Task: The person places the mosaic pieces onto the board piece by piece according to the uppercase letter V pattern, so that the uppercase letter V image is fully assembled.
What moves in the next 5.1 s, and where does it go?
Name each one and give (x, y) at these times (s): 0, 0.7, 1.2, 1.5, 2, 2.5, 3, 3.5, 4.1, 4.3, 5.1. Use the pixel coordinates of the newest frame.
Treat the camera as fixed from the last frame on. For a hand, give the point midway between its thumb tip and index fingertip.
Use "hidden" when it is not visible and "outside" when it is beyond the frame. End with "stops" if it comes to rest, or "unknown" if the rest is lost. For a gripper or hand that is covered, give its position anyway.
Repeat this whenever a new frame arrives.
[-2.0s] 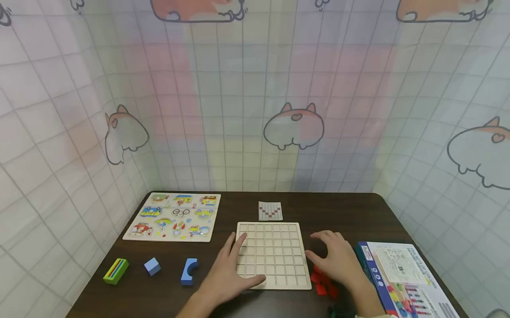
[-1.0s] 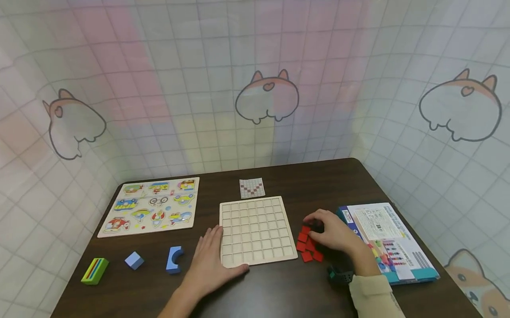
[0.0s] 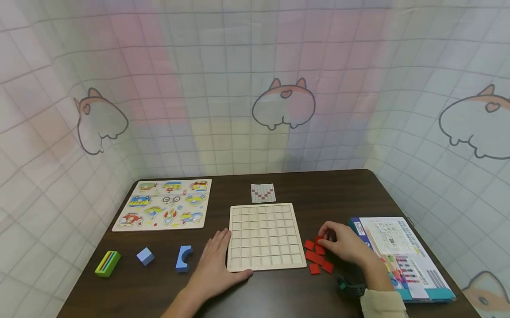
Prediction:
red square mosaic tile: (319, 239) (301, 234) (284, 240) (277, 243) (267, 249) stops
right hand: (315, 235) (300, 231) (283, 236) (275, 239) (266, 245) (264, 246) (263, 247) (266, 246) (280, 236) (286, 234) (302, 236)

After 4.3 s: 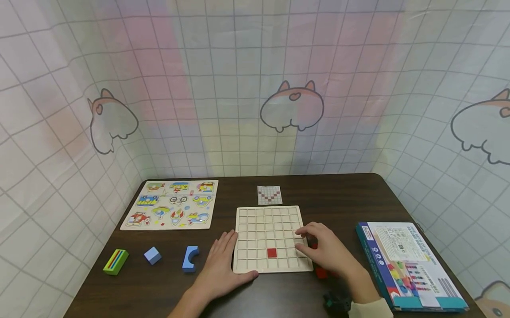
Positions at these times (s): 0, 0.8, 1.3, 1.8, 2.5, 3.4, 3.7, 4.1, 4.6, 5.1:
red square mosaic tile: (316, 248) (316, 248) (316, 248) (317, 246) (311, 244) (293, 237) (286, 237) (276, 241) (266, 244) (262, 244)
right hand: (293, 237) (309, 240) (312, 241) (312, 243) (308, 240) (290, 235) (284, 236) (274, 239) (265, 241) (261, 241)

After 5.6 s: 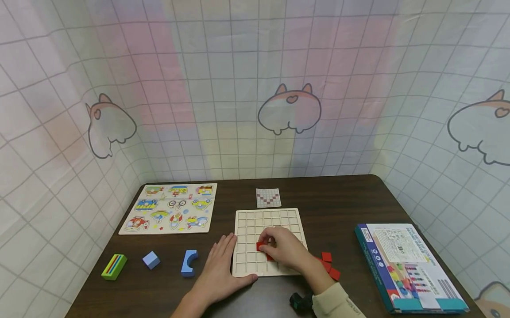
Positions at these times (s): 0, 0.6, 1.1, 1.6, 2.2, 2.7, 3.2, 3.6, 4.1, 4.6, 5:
red square mosaic tile: (316, 261) (316, 261) (316, 261) (316, 261) (316, 261) (316, 261) (316, 261) (316, 261) (317, 258) (315, 250) (306, 245)
right hand: (259, 242) (258, 243) (262, 242) (274, 245) (289, 246) (298, 248) (307, 251) (310, 255) (311, 255) (309, 246) (301, 242)

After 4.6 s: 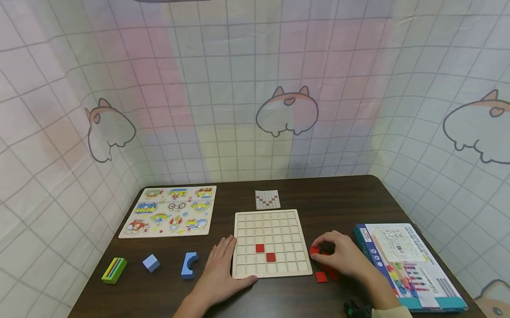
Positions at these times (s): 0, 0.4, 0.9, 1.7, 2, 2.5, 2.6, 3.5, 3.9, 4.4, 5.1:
red square mosaic tile: (314, 251) (305, 246) (294, 244) (276, 243) (270, 245) (262, 243) (260, 243) (251, 240) stops
right hand: (309, 247) (300, 243) (289, 242) (272, 241) (266, 243) (258, 241) (257, 240) (248, 236) (249, 236) (248, 237) (253, 235)

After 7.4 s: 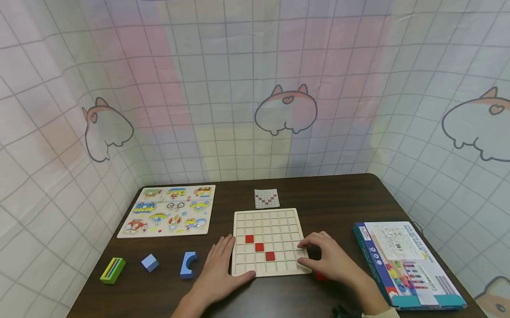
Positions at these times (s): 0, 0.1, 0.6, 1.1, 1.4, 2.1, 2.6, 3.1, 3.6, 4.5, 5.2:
red square mosaic tile: (320, 276) (320, 276) (320, 276) (320, 276) (320, 274) (321, 271) (319, 261) (311, 249) (298, 243) (276, 234) (260, 233)
right hand: (295, 250) (297, 251) (305, 256) (309, 264) (311, 268) (313, 266) (312, 256) (303, 246) (291, 239) (271, 232) (256, 231)

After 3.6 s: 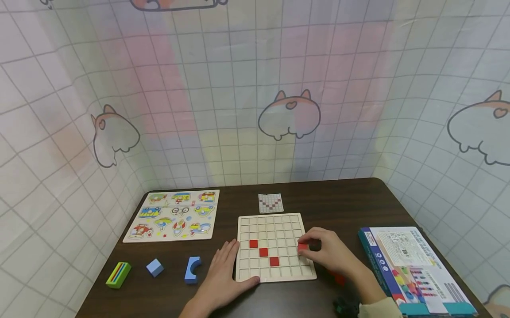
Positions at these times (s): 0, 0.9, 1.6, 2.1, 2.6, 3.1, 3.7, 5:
red square mosaic tile: (303, 247) (280, 238) (264, 237) (255, 237) (247, 235) stops
right hand: (296, 244) (275, 236) (260, 235) (251, 235) (244, 233) (241, 233) (241, 233) (262, 240)

